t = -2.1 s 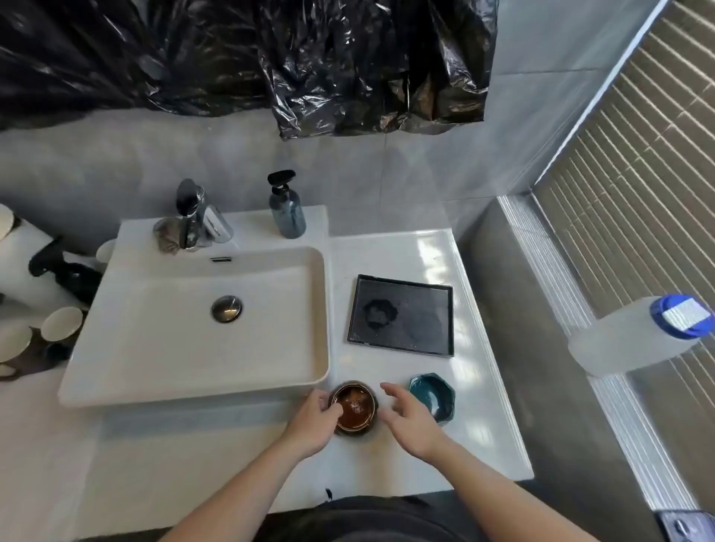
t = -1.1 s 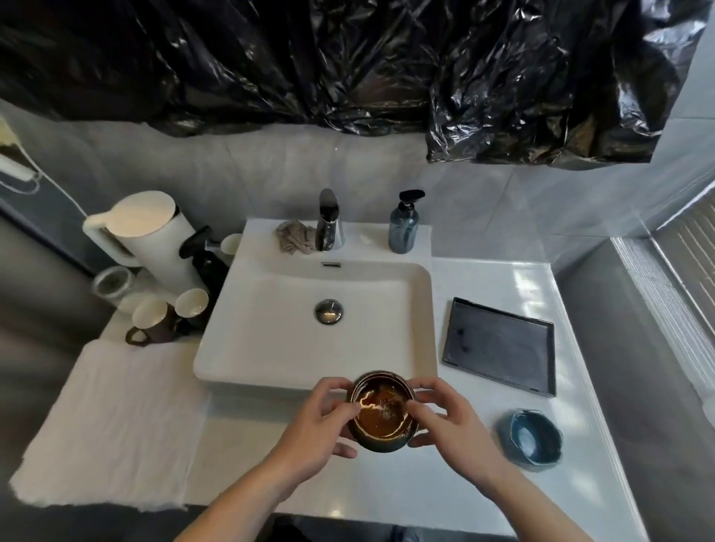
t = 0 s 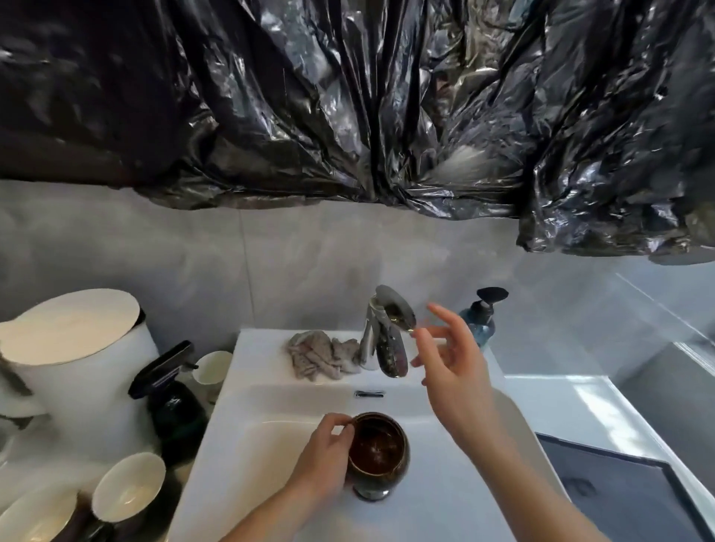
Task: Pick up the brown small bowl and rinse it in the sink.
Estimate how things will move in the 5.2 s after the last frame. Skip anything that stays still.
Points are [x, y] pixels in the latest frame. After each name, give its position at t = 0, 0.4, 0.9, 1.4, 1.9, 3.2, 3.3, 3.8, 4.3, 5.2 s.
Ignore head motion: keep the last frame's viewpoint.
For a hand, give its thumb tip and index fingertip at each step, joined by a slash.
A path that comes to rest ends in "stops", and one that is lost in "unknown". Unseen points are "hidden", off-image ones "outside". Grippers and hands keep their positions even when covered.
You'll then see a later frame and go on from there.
small brown ceramic bowl: [377, 449] [377, 455] [376, 442] [376, 439] [379, 441] [384, 455] stops
left hand: [346, 424]/[355, 425] [347, 424]/[358, 430] [343, 414]/[352, 417] [346, 411]/[355, 415] [349, 408]/[358, 416] [362, 423]/[359, 427] [362, 433]/[362, 432] [356, 441]/[356, 447] [349, 444]/[356, 441] [349, 439]/[357, 449]
right hand: [421, 332]/[425, 308] [414, 333]/[407, 314] [410, 320]/[404, 306] [407, 309]/[403, 297] [407, 304]/[404, 294] [416, 452]/[407, 468] [415, 451]/[408, 464] [414, 447]/[415, 469] [413, 452]/[415, 476] [416, 452]/[409, 476]

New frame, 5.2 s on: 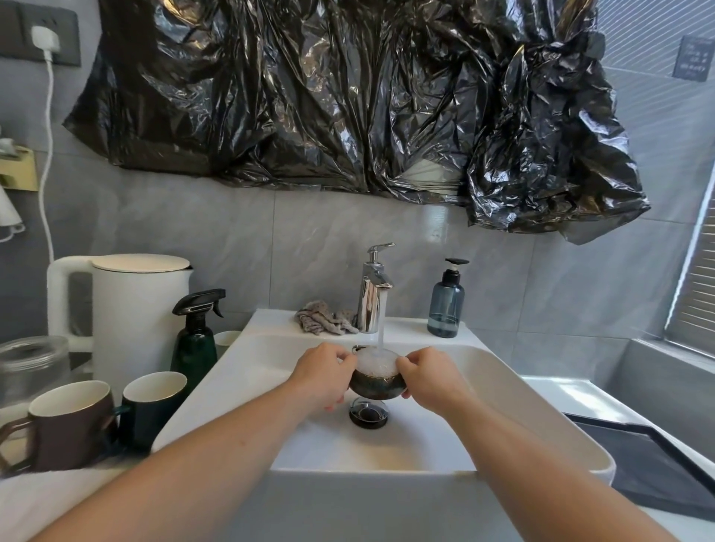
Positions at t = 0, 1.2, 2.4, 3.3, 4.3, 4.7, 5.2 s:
left hand: [349, 357]/[355, 371] [360, 356]/[359, 339] [391, 387]/[370, 345] [380, 377]/[363, 350] [373, 355]/[366, 357] [358, 349]/[364, 348] [357, 359]/[368, 344]
right hand: [405, 361]/[401, 387] [406, 352]/[392, 344] [414, 357]/[408, 368] [402, 351]/[394, 369] [405, 349]/[397, 369] [401, 349]/[393, 365] [404, 355]/[390, 365]

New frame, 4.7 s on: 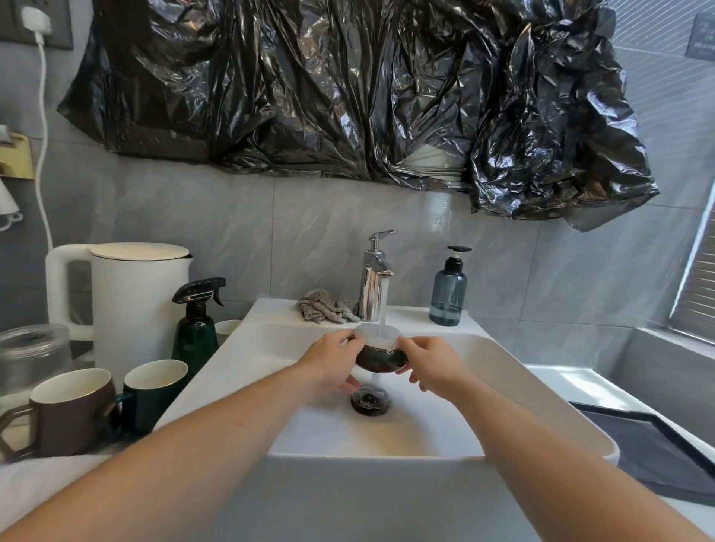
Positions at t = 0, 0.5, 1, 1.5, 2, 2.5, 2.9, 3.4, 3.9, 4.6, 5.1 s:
small brown ceramic bowl: [380, 349] [377, 352] [374, 360] [374, 362] [375, 366] [377, 358] [374, 359] [374, 357] [374, 360] [377, 358] [363, 343]
left hand: [360, 337]/[365, 336] [358, 347]/[370, 332] [348, 344]/[358, 339] [356, 335]/[360, 344] [354, 335]/[342, 358] [354, 332]/[349, 364] [346, 338]/[340, 373] [347, 337]/[341, 372] [349, 336]/[338, 377] [350, 341]/[348, 375] [338, 335]/[344, 366]
right hand: [402, 337]/[394, 353] [405, 343]/[392, 353] [402, 347]/[395, 363] [397, 350]/[393, 363] [402, 354]/[397, 374] [403, 349]/[396, 369] [395, 342]/[390, 369] [398, 342]/[391, 365] [400, 352]/[394, 371] [400, 336]/[392, 346] [390, 329]/[390, 322]

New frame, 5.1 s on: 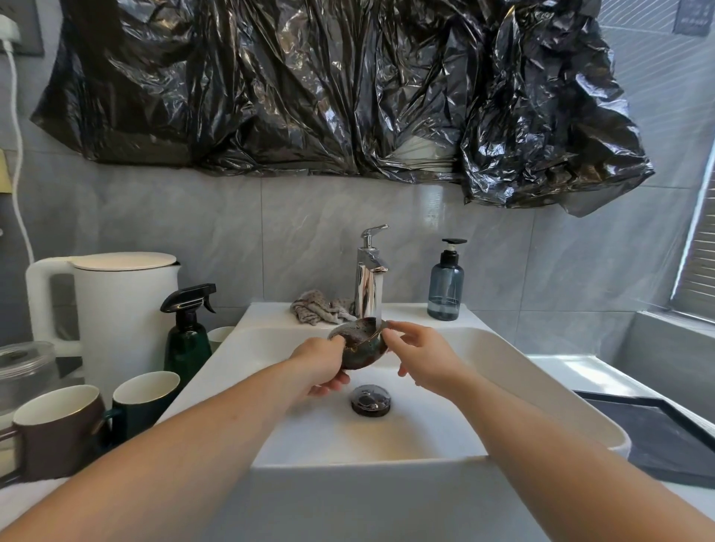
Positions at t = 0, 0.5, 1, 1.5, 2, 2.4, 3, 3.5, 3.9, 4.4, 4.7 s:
small brown ceramic bowl: [360, 343] [361, 338] [366, 348] [376, 374] [379, 351] [373, 356] [374, 358] [371, 352] [378, 343] [382, 336] [379, 351]
left hand: [334, 336]/[342, 367] [337, 339]/[347, 369] [340, 336]/[338, 367] [356, 345]/[350, 353] [358, 345]/[350, 353] [353, 326]/[349, 325] [351, 330]/[343, 333] [353, 326]/[352, 322] [355, 323]/[359, 323] [370, 328]/[367, 329] [368, 327]/[365, 329]
right hand: [387, 327]/[387, 320] [370, 344]/[382, 307] [376, 343]/[386, 317] [390, 355]/[383, 356] [397, 351]/[398, 340] [383, 355]/[380, 348] [386, 352]/[383, 351] [379, 326]/[381, 332] [387, 334]/[389, 336] [403, 327]/[396, 329] [388, 339]/[384, 342]

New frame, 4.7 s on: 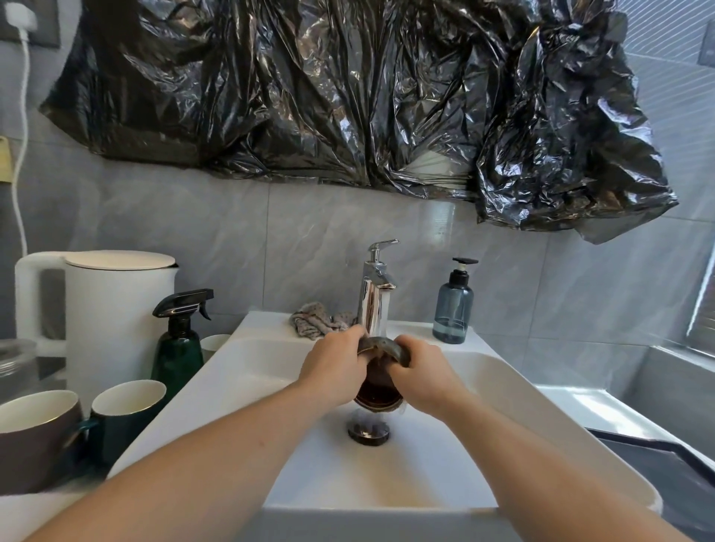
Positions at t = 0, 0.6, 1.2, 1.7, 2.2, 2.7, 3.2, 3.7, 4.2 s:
small brown ceramic bowl: [381, 373] [386, 358] [396, 355] [389, 359] [394, 359] [381, 356] [377, 363] [373, 366] [370, 362]
left hand: [370, 347]/[367, 349] [362, 336]/[358, 339] [381, 350]/[367, 354] [363, 337]/[358, 338] [384, 343]/[371, 345] [354, 335]/[354, 334] [348, 342]/[349, 353] [341, 342]/[336, 352] [338, 343]/[335, 353]
right hand: [391, 360]/[387, 363] [402, 356]/[390, 345] [410, 345]/[402, 343] [396, 350]/[393, 344] [410, 345]/[400, 338] [393, 341]/[391, 346] [394, 354]/[385, 373] [385, 354]/[383, 374] [382, 347]/[381, 370]

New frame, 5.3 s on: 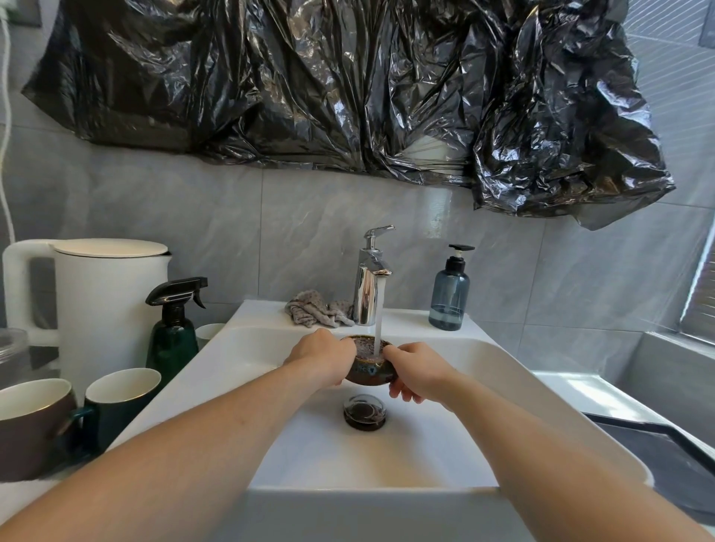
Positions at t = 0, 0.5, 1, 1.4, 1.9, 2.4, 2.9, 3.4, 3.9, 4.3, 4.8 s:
small brown ceramic bowl: [370, 361] [371, 365] [371, 364] [366, 360] [366, 351] [371, 354] [375, 349] [368, 337] [373, 348] [367, 344] [365, 345]
left hand: [342, 344]/[338, 363] [344, 357]/[343, 377] [343, 369]/[346, 386] [335, 369]/[340, 379] [344, 334]/[346, 324] [342, 345]/[359, 329] [358, 336]/[357, 329] [342, 318]/[343, 315] [364, 330]/[354, 328] [346, 328]/[348, 323] [351, 339]/[344, 325]
right hand: [386, 348]/[386, 372] [388, 351]/[388, 370] [388, 343]/[386, 347] [378, 345]/[377, 336] [381, 367]/[376, 362] [382, 361]/[379, 356] [391, 353]/[384, 353] [371, 350]/[372, 344] [391, 340]/[389, 346] [384, 342]/[382, 332] [387, 337]/[387, 336]

